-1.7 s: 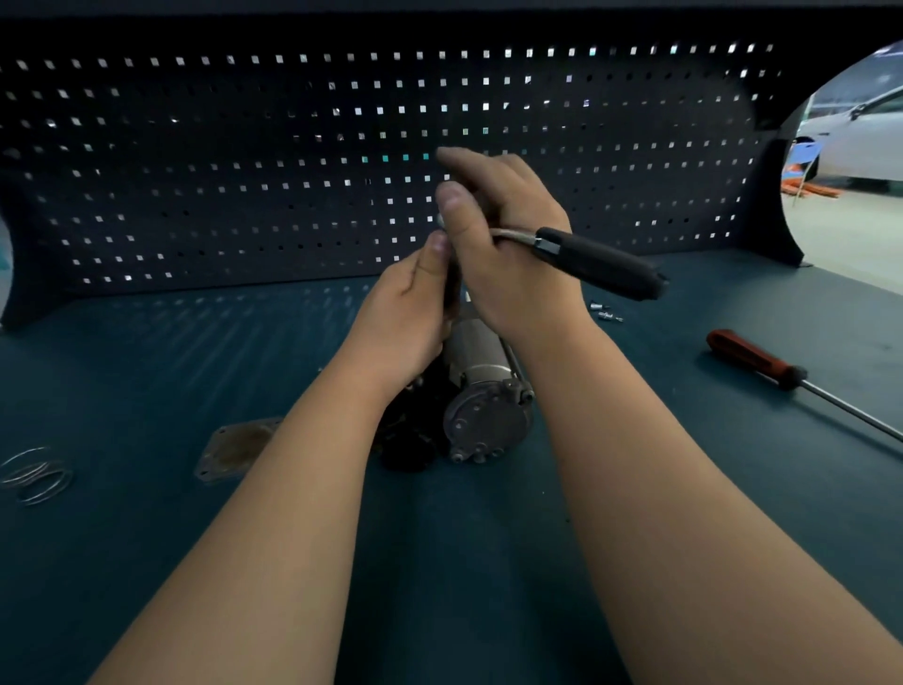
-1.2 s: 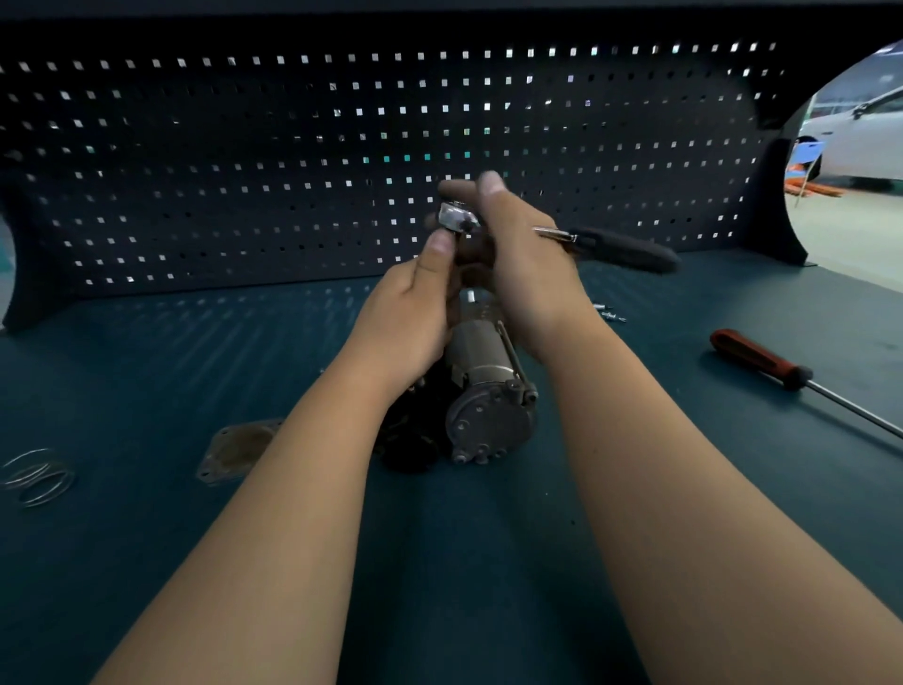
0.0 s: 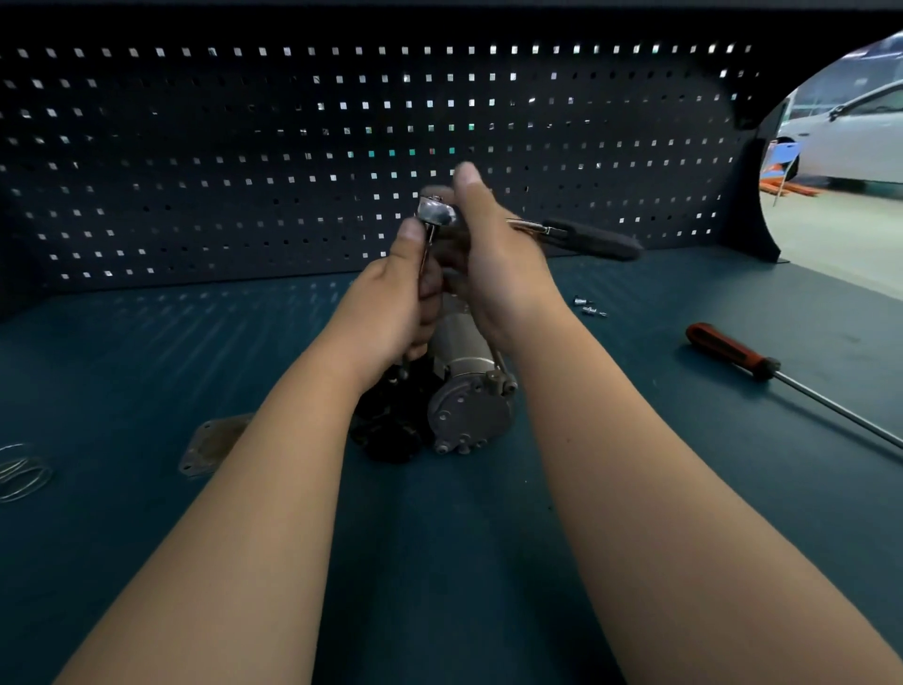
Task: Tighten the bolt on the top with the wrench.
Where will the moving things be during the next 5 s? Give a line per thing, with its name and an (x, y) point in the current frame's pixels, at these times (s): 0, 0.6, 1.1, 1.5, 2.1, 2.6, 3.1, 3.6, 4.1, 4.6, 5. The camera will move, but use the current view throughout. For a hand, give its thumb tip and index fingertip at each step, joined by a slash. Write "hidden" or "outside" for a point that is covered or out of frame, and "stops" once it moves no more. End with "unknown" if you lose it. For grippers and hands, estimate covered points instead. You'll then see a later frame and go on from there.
ratchet wrench with black handle and socket extension: (545, 232) (543, 229) (545, 228) (540, 233) (570, 197) (487, 185) (469, 185) (386, 179) (477, 193) (406, 186) (415, 191)
left hand: (419, 216)/(430, 302) (428, 218)/(426, 300) (423, 213)/(438, 292) (419, 223)/(455, 288) (401, 283)/(417, 297) (381, 277)/(391, 291) (385, 289)/(388, 283) (387, 284)/(389, 294) (380, 209)/(416, 235) (392, 227)/(415, 237) (389, 226)/(416, 239)
right hand: (446, 173)/(408, 216) (441, 182)/(416, 168) (409, 184)/(399, 162) (397, 179)/(397, 183) (453, 139)/(444, 177) (381, 138)/(381, 174) (365, 136)/(367, 173) (343, 170)/(342, 150) (395, 134)/(348, 148) (371, 162)/(361, 154) (360, 152)/(347, 151)

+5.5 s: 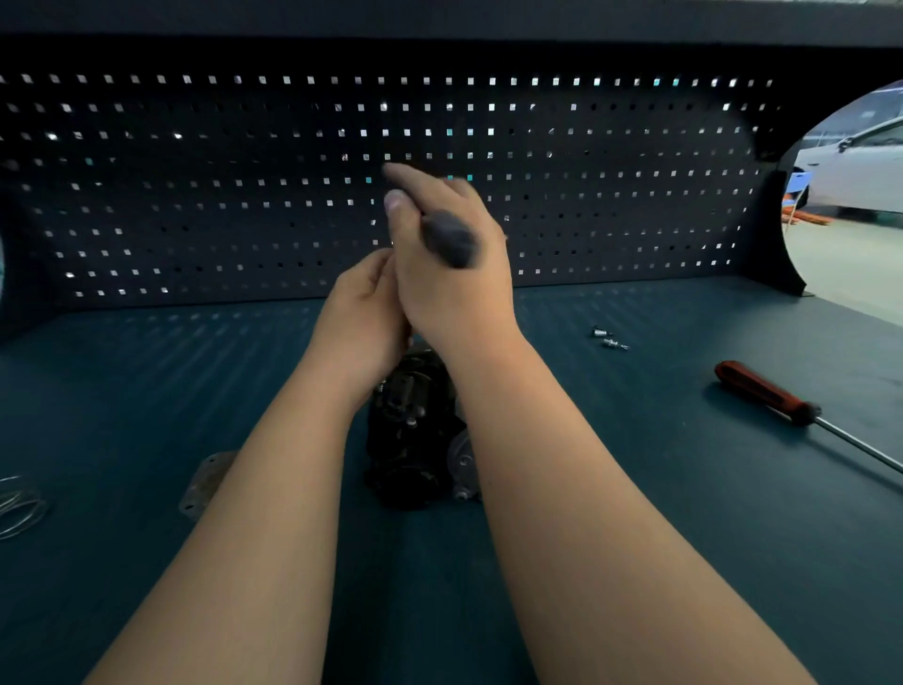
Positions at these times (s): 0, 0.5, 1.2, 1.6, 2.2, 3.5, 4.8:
ratchet wrench with black handle and socket extension: (442, 232) (427, 242) (392, 230) (503, 217) (404, 208) (432, 225) (506, 217)
left hand: (409, 259)/(436, 286) (436, 280)/(444, 278) (421, 269)/(447, 277) (390, 237)/(434, 283) (401, 254)/(417, 264) (398, 287)/(411, 311) (403, 245)/(435, 260)
right hand: (392, 198)/(381, 164) (379, 190)/(375, 171) (362, 203)/(372, 176) (403, 193)/(403, 190) (335, 229)/(337, 173) (387, 190)/(368, 195) (436, 160)/(367, 181)

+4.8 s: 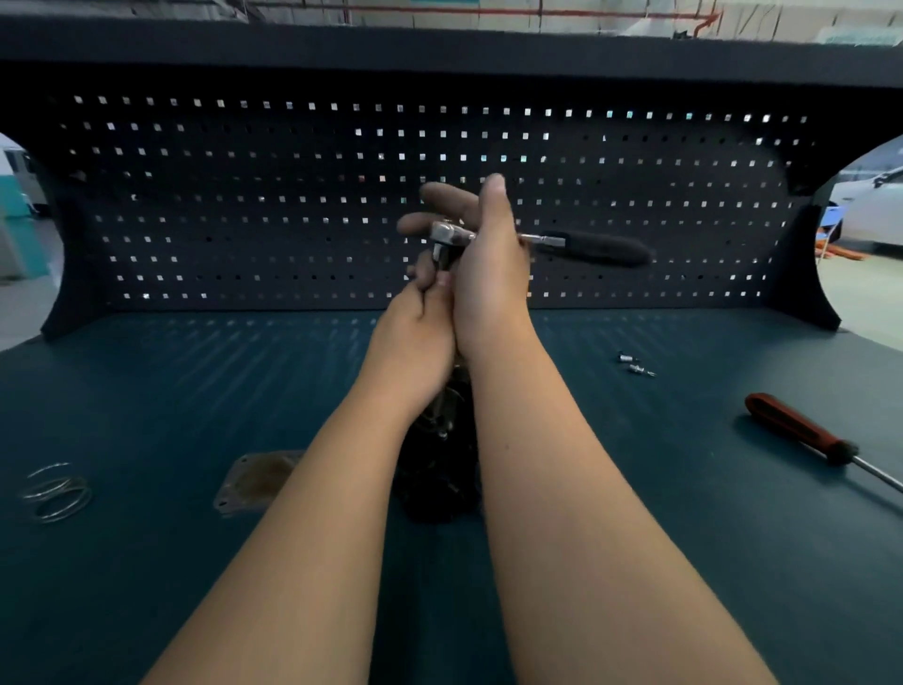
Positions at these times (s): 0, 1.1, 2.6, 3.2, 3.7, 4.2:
ratchet wrench with black handle and socket extension: (545, 242) (560, 265) (494, 243) (518, 253) (555, 264) (512, 256)
left hand: (444, 265)/(473, 280) (449, 271)/(471, 331) (448, 291)/(455, 329) (440, 263)/(454, 325) (452, 269)/(465, 330) (439, 271)/(458, 326)
right hand: (481, 187)/(414, 204) (497, 212)/(434, 219) (449, 202)/(421, 216) (454, 202)/(433, 218) (490, 212)/(446, 222) (434, 210)/(440, 199)

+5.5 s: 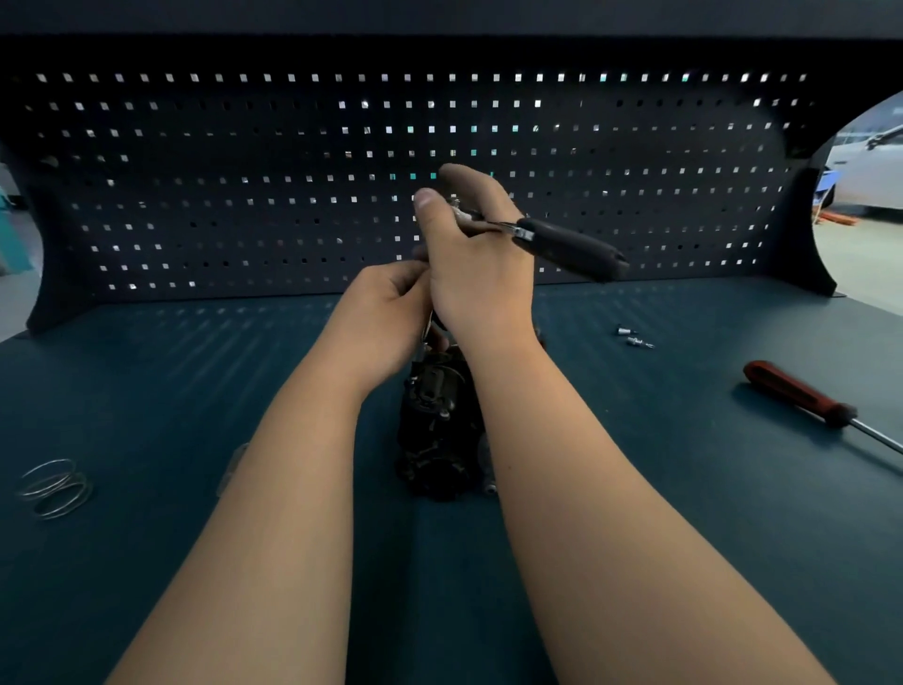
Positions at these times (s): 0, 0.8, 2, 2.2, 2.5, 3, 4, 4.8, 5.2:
ratchet wrench with black handle and socket extension: (518, 232) (538, 229) (492, 225) (515, 228) (566, 246) (494, 219) (532, 229) (564, 249) (502, 227)
left hand: (438, 269)/(446, 315) (438, 255)/(449, 307) (440, 269)/(453, 316) (450, 260)/(449, 313) (453, 258)/(461, 308) (436, 251)/(448, 320) (444, 242)/(467, 310) (454, 247)/(451, 309) (441, 238)/(447, 312)
right hand: (424, 192)/(427, 178) (458, 174)/(421, 191) (454, 173)/(428, 181) (465, 171)/(429, 190) (513, 185)/(431, 207) (433, 183)/(417, 160) (459, 181)/(443, 158) (492, 185)/(435, 208) (444, 183)/(435, 169)

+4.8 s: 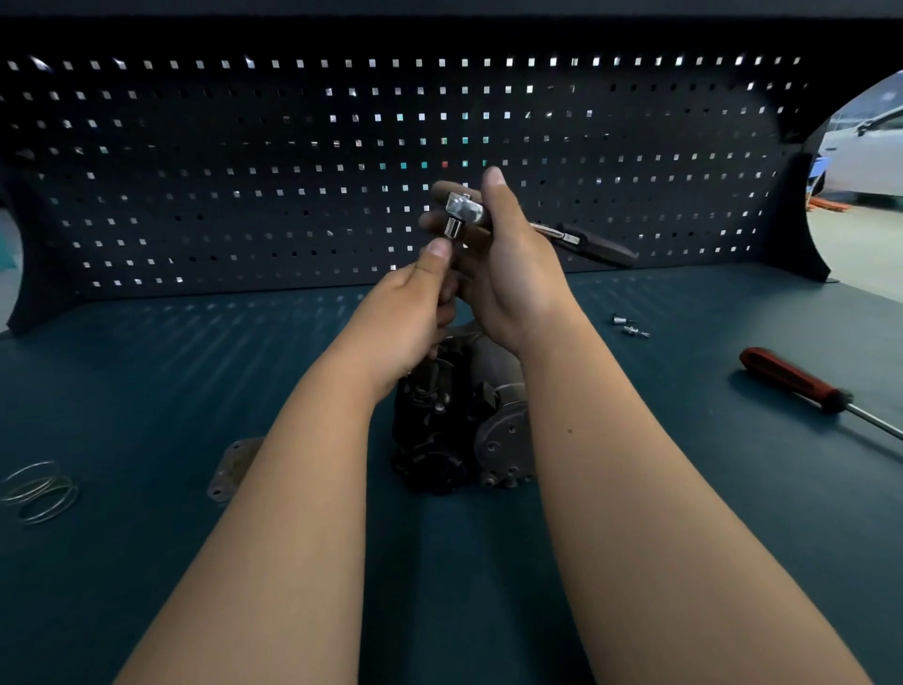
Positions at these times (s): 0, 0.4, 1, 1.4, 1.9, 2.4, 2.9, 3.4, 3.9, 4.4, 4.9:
ratchet wrench with black handle and socket extension: (560, 236) (496, 214) (551, 231) (498, 218) (548, 230) (565, 231) (560, 230) (524, 209) (544, 238) (596, 232) (559, 205)
left hand: (447, 236)/(445, 300) (434, 227)/(441, 303) (445, 234)/(433, 296) (437, 232)/(447, 301) (452, 234)/(477, 298) (446, 226)/(485, 297) (442, 230)/(472, 303) (362, 249)/(415, 297) (492, 413)/(395, 340) (496, 416)/(450, 381) (505, 417)/(458, 366)
right hand: (485, 171)/(427, 195) (436, 169)/(425, 154) (492, 171)/(425, 195) (445, 168)/(429, 167) (500, 180)/(441, 201) (492, 178)/(458, 213) (425, 188)/(411, 181) (388, 186)/(369, 186) (433, 179)/(426, 208) (502, 165)/(451, 192) (451, 153)/(423, 190)

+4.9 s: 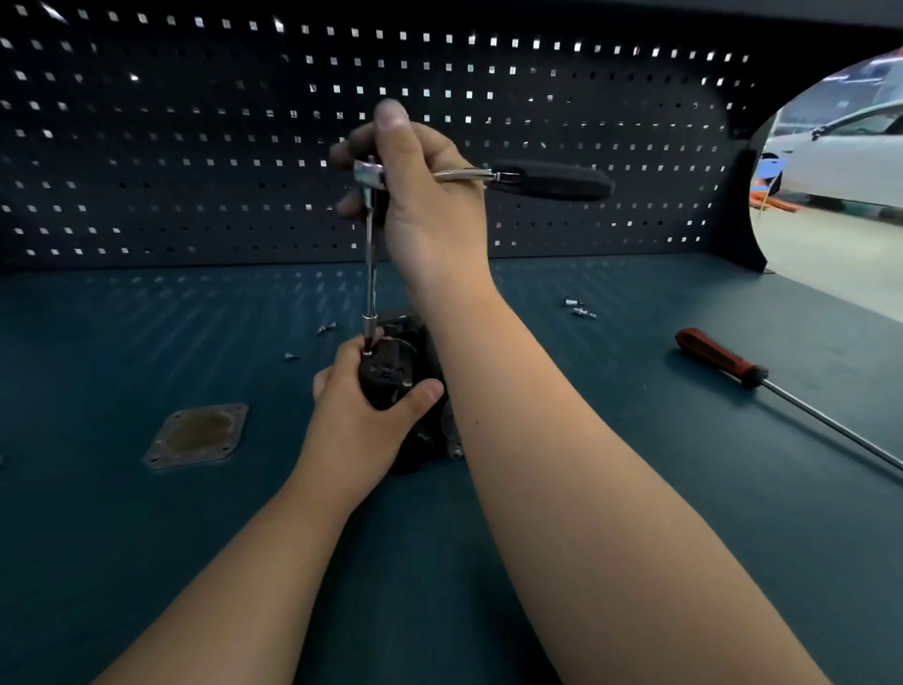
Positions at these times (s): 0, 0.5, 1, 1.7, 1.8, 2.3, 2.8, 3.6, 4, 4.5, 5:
ratchet wrench with black handle and socket extension: (488, 175) (408, 181) (535, 224) (428, 178) (417, 185) (514, 202) (508, 187) (508, 190) (470, 187) (470, 185) (528, 215)
left hand: (441, 383)/(397, 334) (433, 393)/(383, 332) (439, 387)/(399, 341) (435, 390)/(383, 337) (434, 392)/(385, 334) (440, 381)/(374, 296) (437, 380)/(362, 293) (438, 380)/(363, 293) (440, 379)/(364, 293) (438, 381)/(375, 305) (437, 381)/(381, 306)
right hand: (383, 118)/(353, 153) (355, 122)/(345, 166) (464, 145)/(439, 173) (356, 144)/(340, 151) (368, 141)/(355, 143) (448, 139)/(371, 148) (416, 123)/(369, 167) (378, 165)/(372, 177) (370, 156)/(362, 162) (364, 112)/(332, 177) (442, 149)/(431, 130)

